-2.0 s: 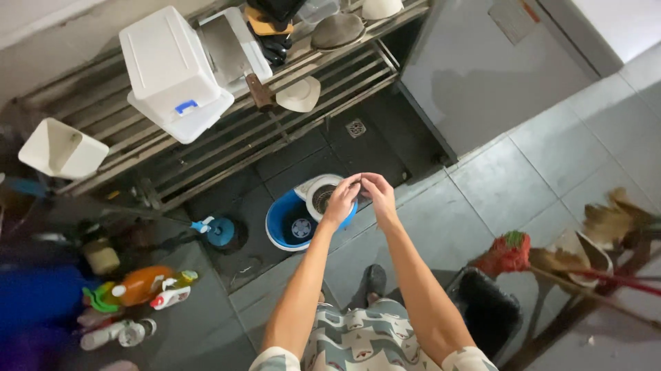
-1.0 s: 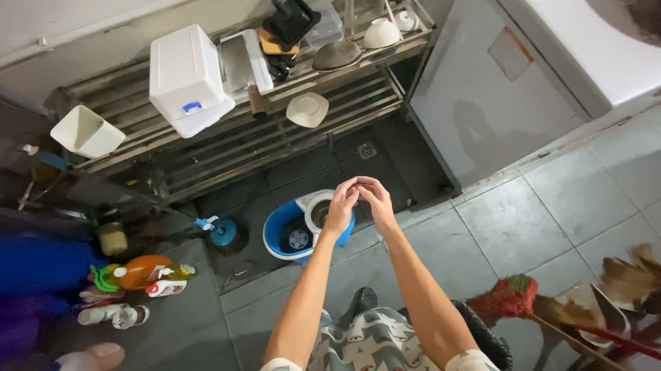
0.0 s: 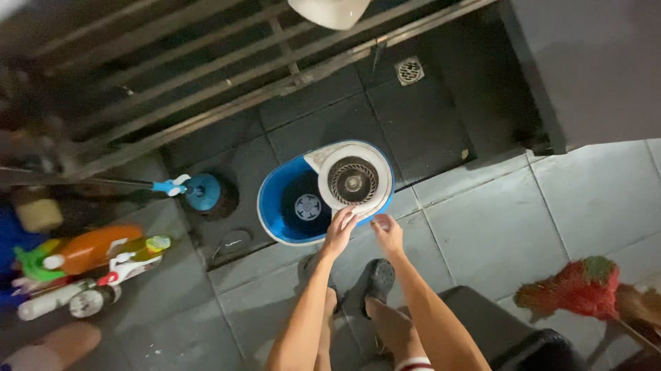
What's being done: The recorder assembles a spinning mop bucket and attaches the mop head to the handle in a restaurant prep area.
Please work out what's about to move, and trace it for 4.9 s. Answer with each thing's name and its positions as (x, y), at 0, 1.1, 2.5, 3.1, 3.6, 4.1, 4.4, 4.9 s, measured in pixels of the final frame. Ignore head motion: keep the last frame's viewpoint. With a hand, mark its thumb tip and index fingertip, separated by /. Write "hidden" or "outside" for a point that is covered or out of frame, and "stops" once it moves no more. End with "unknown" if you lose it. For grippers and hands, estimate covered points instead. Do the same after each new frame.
blue spin mop bucket: (324, 193) (335, 153) (416, 140) (405, 141) (412, 146) (355, 169) (329, 179) (353, 175)
left hand: (356, 218)/(354, 208) (357, 196)/(356, 169) (350, 184)/(364, 181) (341, 188)/(354, 184) (376, 197)/(362, 181) (357, 215)/(353, 190) (342, 227)/(339, 200) (351, 230)/(356, 205)
right hand: (373, 222)/(377, 217) (380, 165)/(384, 165) (342, 179)/(357, 183) (340, 186)/(350, 187) (355, 176)/(374, 184) (371, 189)/(377, 187) (356, 200)/(362, 198) (391, 200)/(403, 211)

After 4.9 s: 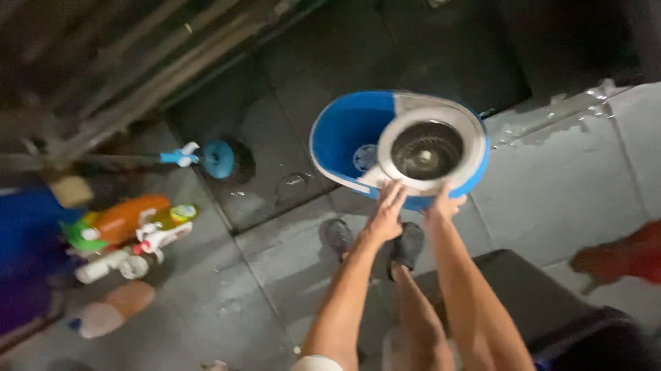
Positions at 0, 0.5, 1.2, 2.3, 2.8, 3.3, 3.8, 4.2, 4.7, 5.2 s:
blue spin mop bucket: (399, 146) (339, 108) (332, 138) (332, 138) (363, 133) (392, 146) (403, 176) (420, 197) outside outside
left hand: (394, 214)/(403, 185) (380, 210)/(379, 174) (376, 193)/(370, 155) (330, 199)/(308, 187) (330, 181)/(309, 166) (349, 135)/(330, 123) (326, 99)/(308, 83) (313, 116)/(305, 103) (341, 208)/(327, 193) (387, 306)/(384, 276)
right hand: (446, 179)/(460, 192) (379, 176)/(389, 165) (369, 162)/(369, 152) (350, 216)/(351, 189) (357, 192)/(363, 174) (348, 187)/(360, 169) (336, 198)/(349, 182) (335, 200)/(348, 183) (341, 236)/(352, 215) (383, 310)/(416, 286)

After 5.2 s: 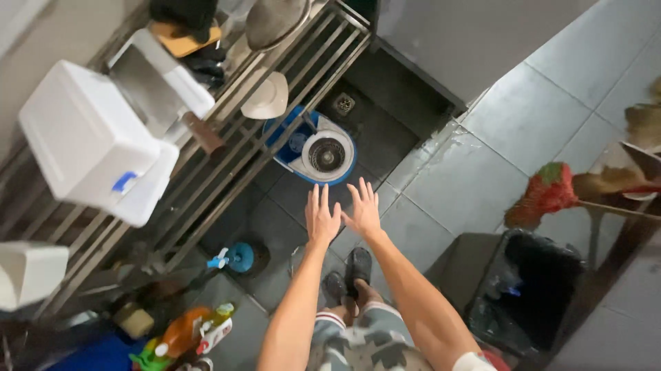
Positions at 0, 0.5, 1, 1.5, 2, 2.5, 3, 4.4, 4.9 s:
left hand: (338, 202)/(323, 181) (323, 210)/(303, 188) (312, 164)/(286, 138) (310, 146)/(288, 122) (295, 157)/(272, 131) (308, 157)/(287, 129) (310, 156)/(290, 126) (298, 154)/(273, 124) (297, 161)/(272, 130)
right hand: (338, 208)/(347, 180) (336, 203)/(345, 172) (314, 149)/(316, 115) (309, 132)/(308, 97) (307, 128)/(306, 95) (301, 133)/(299, 101) (302, 131)/(301, 99) (301, 129)/(297, 98) (299, 127)/(294, 94)

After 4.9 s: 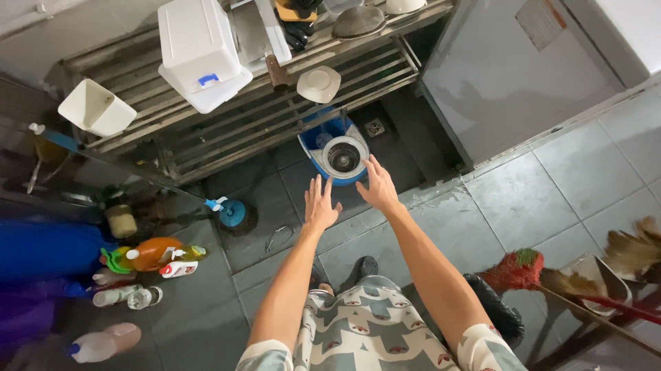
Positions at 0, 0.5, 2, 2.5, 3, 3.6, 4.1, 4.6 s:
left hand: (340, 207)/(330, 176) (344, 206)/(333, 176) (344, 202)/(328, 175) (343, 201)/(329, 174) (342, 196)/(327, 170) (332, 192)/(322, 169) (312, 195)/(301, 175) (230, 206)/(219, 191)
right hand: (357, 183)/(364, 158) (357, 183)/(362, 158) (357, 185)/(369, 155) (356, 184)/(368, 155) (354, 185)/(366, 157) (343, 188)/(352, 165) (323, 190)/(327, 164) (232, 206)/(227, 193)

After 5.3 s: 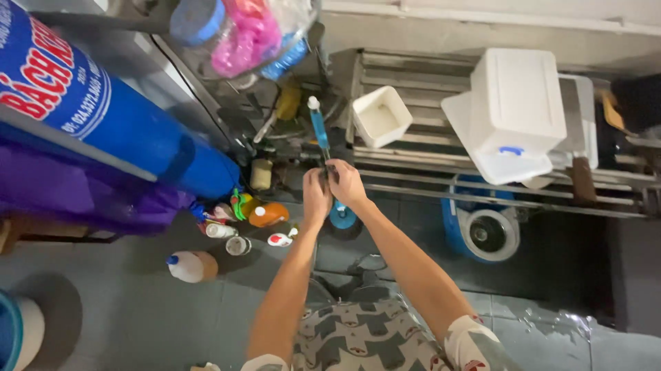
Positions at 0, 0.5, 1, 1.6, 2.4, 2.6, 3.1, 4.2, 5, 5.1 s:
spin mop with blue head: (329, 168) (322, 174) (371, 190) (531, 302) outside (613, 231) (589, 221) (601, 212) (593, 212) (607, 217)
left hand: (329, 180)/(323, 169) (320, 175)/(313, 160) (383, 188)/(376, 183) (493, 243)/(496, 229) (547, 230)/(565, 211) (549, 212)/(554, 188) (528, 205)/(532, 175) (549, 194)/(560, 158) (545, 203)/(556, 173) (551, 205)/(568, 167)
right hand: (330, 173)/(328, 163) (302, 140)/(316, 128) (385, 148)/(392, 162) (524, 297)/(552, 283) outside (608, 208)/(625, 209) (593, 190)/(601, 188) (601, 184)/(609, 179) (592, 187)/(598, 182) (601, 187)/(608, 181)

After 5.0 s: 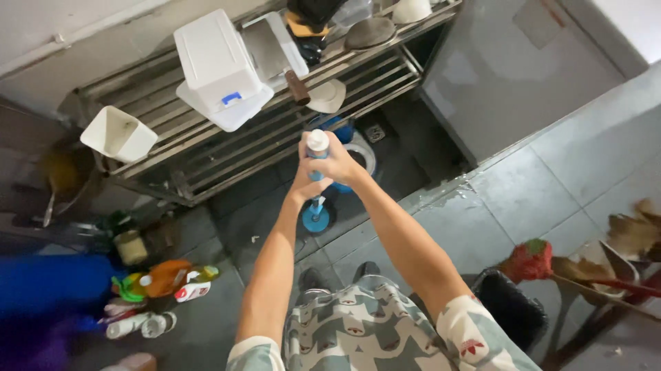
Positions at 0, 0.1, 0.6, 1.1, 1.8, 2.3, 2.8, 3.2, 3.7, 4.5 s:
spin mop with blue head: (316, 181) (317, 183) (323, 176) (326, 176) (308, 163) (305, 158) (311, 167) (316, 175) (317, 172) (324, 166)
left hand: (336, 175)/(329, 149) (336, 176)/(326, 144) (340, 167)/(320, 132) (344, 172)/(322, 128) (326, 159)/(313, 123) (322, 153)/(318, 143) (329, 154)/(316, 129) (328, 162)/(314, 137) (327, 159)/(322, 146) (344, 160)/(336, 145)
right hand: (305, 166)/(306, 160) (304, 164)/(305, 159) (307, 161)/(311, 151) (314, 161)/(316, 151) (298, 152)/(291, 139) (297, 147)/(291, 137) (303, 156)/(298, 148) (304, 162)/(299, 153) (304, 157)/(302, 147) (305, 147)/(311, 144)

